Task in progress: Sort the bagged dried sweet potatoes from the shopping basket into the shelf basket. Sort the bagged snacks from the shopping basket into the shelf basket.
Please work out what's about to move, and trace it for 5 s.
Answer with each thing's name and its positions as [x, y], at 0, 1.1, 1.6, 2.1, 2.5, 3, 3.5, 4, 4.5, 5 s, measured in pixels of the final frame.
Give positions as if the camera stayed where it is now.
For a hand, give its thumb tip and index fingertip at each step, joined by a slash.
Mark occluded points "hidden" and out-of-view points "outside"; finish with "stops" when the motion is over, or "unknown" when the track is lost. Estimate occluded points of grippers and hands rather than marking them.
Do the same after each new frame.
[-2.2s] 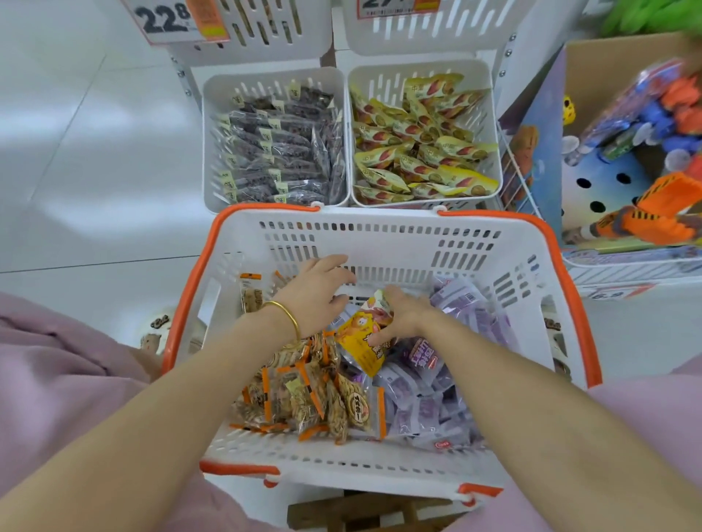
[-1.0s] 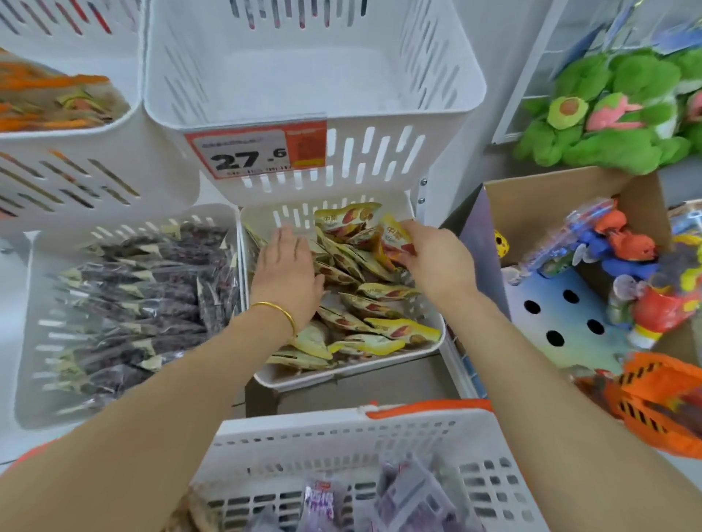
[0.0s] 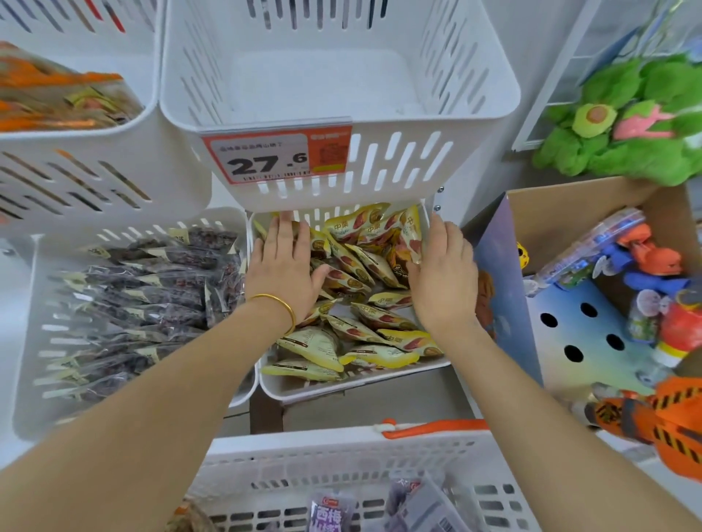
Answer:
clear orange-edged snack packet: hidden hidden hidden hidden hidden outside outside outside outside [9, 353]
clear orange-edged snack packet: hidden hidden hidden hidden outside outside [87, 522] [73, 391] outside [129, 350]
left hand: [324, 259]/[302, 215] [292, 301]/[280, 247] outside/[51, 498] outside/[59, 500] outside outside/[128, 516] outside outside/[39, 342] [17, 422]/outside outside/[13, 300]
right hand: [416, 259]/[431, 222] [430, 292]/[428, 257] [276, 531]/[268, 445] outside outside outside/[126, 526] [133, 424]/[109, 447] [138, 414]/[119, 453] [68, 415]/[116, 363] [122, 339]/[146, 267]

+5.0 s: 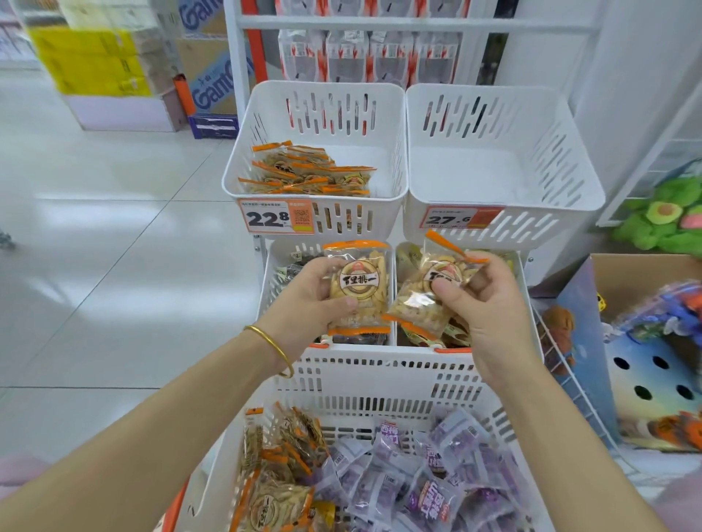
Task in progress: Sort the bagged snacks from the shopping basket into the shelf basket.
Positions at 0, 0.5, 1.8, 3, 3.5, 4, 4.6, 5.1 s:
clear orange-edged snack packet: [356, 287] [370, 241] hidden hidden hidden hidden hidden hidden
clear orange-edged snack packet: [434, 287] [389, 245] hidden hidden hidden hidden hidden hidden
clear orange-edged snack packet: hidden hidden hidden [318, 358] [301, 349] [327, 311] [309, 98] [281, 144]
clear orange-edged snack packet: hidden hidden hidden [368, 391] [367, 400] [348, 329] [313, 93] [279, 141]
left hand: [355, 301]/[357, 267] [373, 262]/[368, 210] [263, 357]/[276, 334] [316, 368]/[295, 358] [303, 338]/[284, 319] [349, 317]/[340, 289] [285, 147]/[267, 109] [266, 162]/[262, 131]
right hand: [431, 283]/[451, 257] [376, 229]/[377, 188] [338, 357]/[315, 347] [365, 398]/[359, 368] [369, 375]/[364, 369] [341, 292]/[339, 289] [313, 94]/[313, 70] [279, 138]/[274, 124]

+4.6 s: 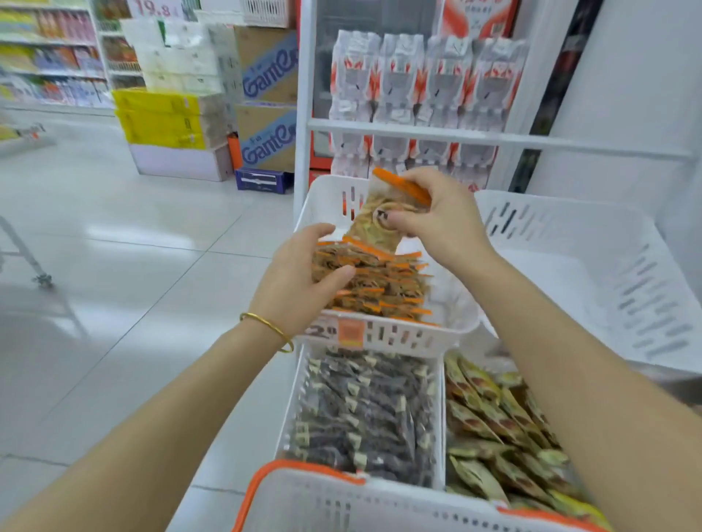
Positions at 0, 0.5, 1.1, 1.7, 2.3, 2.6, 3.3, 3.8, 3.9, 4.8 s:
clear orange-edged snack packet: [380, 217] [332, 235] [332, 240] [332, 240] [332, 240] [332, 240] [332, 240] [332, 240] hidden hidden
clear orange-edged snack packet: [386, 214] [331, 233] [333, 238] [333, 238] [333, 238] [333, 238] [333, 238] [333, 238] hidden hidden
clear orange-edged snack packet: hidden hidden hidden outside outside outside outside [406, 324] [399, 256] [362, 245]
left hand: [349, 266]/[333, 223] [324, 276]/[321, 237] [273, 519]/[294, 481] outside outside/[330, 529] outside outside/[434, 531] [425, 356]/[409, 269] [401, 293]/[373, 226] [342, 277]/[331, 251]
right hand: [385, 214]/[389, 190] [332, 231]/[328, 214] outside/[312, 520] outside outside outside [424, 531]/[435, 512] [415, 333]/[410, 297] [412, 256]/[415, 237] [375, 234]/[373, 211]

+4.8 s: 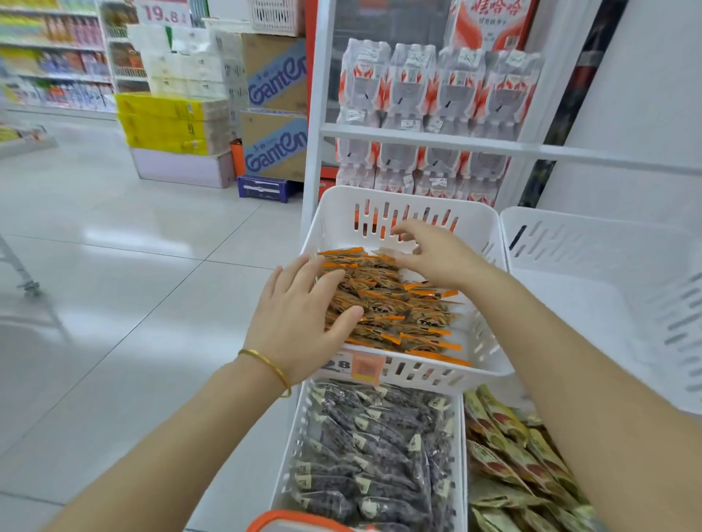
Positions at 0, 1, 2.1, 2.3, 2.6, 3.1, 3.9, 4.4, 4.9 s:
clear orange-edged snack packet: hidden outside outside outside outside outside [378, 215] [344, 239] [353, 242]
clear orange-edged snack packet: hidden outside outside outside outside outside [380, 212] [350, 233] [359, 233]
left hand: [361, 306]/[345, 272] outside outside outside outside outside [360, 290]/[342, 247] [355, 298]/[341, 257] [367, 392]/[351, 350]
right hand: [394, 252]/[390, 226] outside outside outside outside outside [384, 203]/[381, 188] [354, 227]/[358, 214] [415, 313]/[401, 279]

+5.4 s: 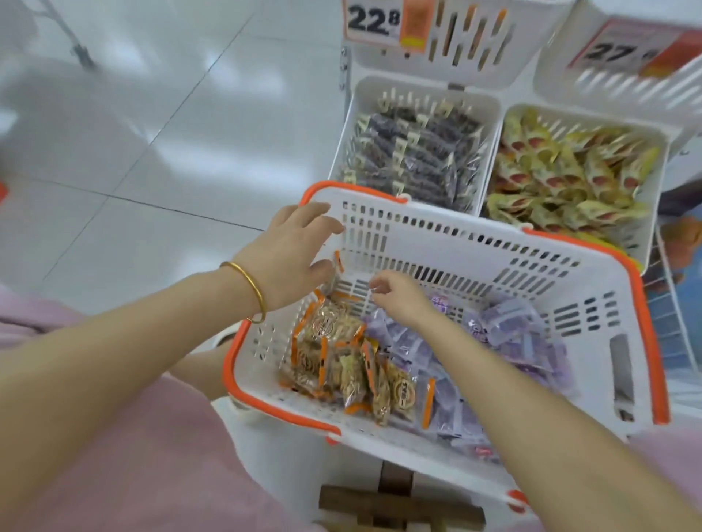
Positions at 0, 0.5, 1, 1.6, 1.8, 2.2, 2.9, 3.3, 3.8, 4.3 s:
clear orange-edged snack packet: hidden hidden hidden [444, 263] [451, 246] [501, 180] outside outside outside outside
clear orange-edged snack packet: [335, 271] [329, 260] [339, 261] [548, 210] [563, 219] [576, 115] outside outside outside outside
left hand: [330, 256]/[342, 219] [287, 271]/[306, 245] [313, 252]/[330, 229] [444, 250]/[437, 255] [447, 240]/[440, 245] [523, 192]/[506, 176] outside outside outside outside
right hand: [373, 294]/[368, 285] [324, 269]/[347, 276] [350, 280]/[348, 279] [499, 235]/[507, 231] [514, 221]/[510, 221] [516, 163]/[543, 159] outside outside outside outside

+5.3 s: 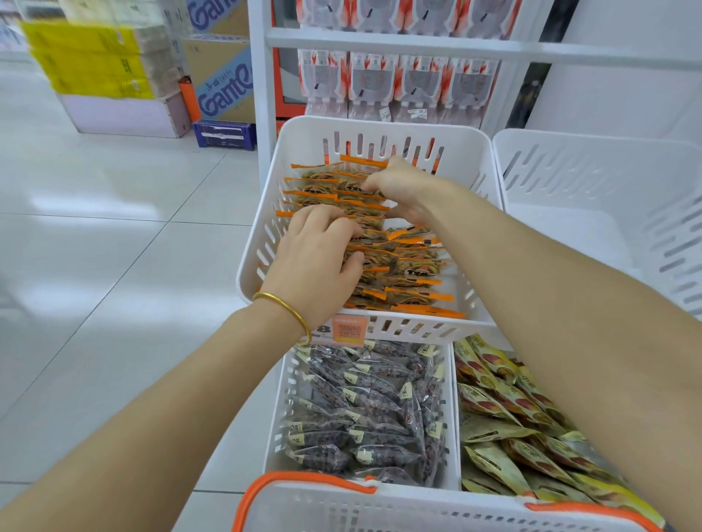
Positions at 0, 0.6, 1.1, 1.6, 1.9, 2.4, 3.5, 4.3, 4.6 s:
clear orange-edged snack packet: hidden hidden outside outside outside [373, 502] [401, 208] hidden hidden
clear orange-edged snack packet: outside outside outside outside outside outside [416, 206] hidden hidden
left hand: [359, 243]/[358, 220] outside/[330, 504] outside outside outside outside [401, 258]/[374, 222] outside/[406, 472] outside
right hand: [363, 193]/[381, 171] [394, 523]/[375, 483] outside outside outside outside [428, 198]/[413, 184] [511, 445]/[470, 388] outside

